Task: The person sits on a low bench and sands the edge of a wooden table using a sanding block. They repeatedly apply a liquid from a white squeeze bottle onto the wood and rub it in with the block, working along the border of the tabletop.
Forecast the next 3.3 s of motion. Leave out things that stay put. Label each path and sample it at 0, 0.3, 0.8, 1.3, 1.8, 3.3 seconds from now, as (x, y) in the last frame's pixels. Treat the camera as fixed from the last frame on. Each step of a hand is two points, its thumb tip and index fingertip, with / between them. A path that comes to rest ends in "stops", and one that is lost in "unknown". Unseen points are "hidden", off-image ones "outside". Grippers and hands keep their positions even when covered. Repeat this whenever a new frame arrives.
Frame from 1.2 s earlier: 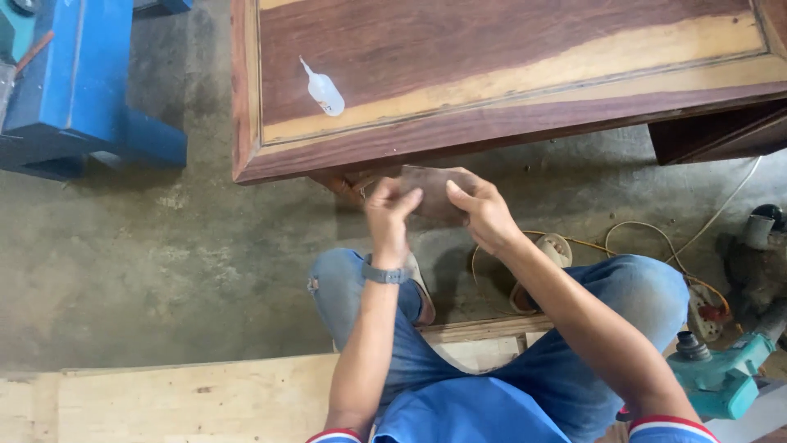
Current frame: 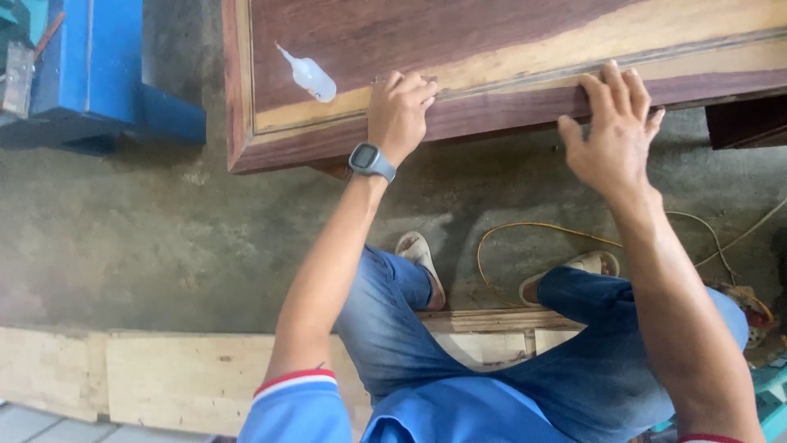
left hand: (425, 93)/(433, 94) (422, 85)/(436, 82) (420, 117)/(432, 114) (410, 97)/(418, 110) (420, 120)/(430, 119) (405, 108)/(411, 119)
right hand: (563, 121)/(582, 77) (547, 136)/(579, 66) (551, 130)/(577, 62) stops

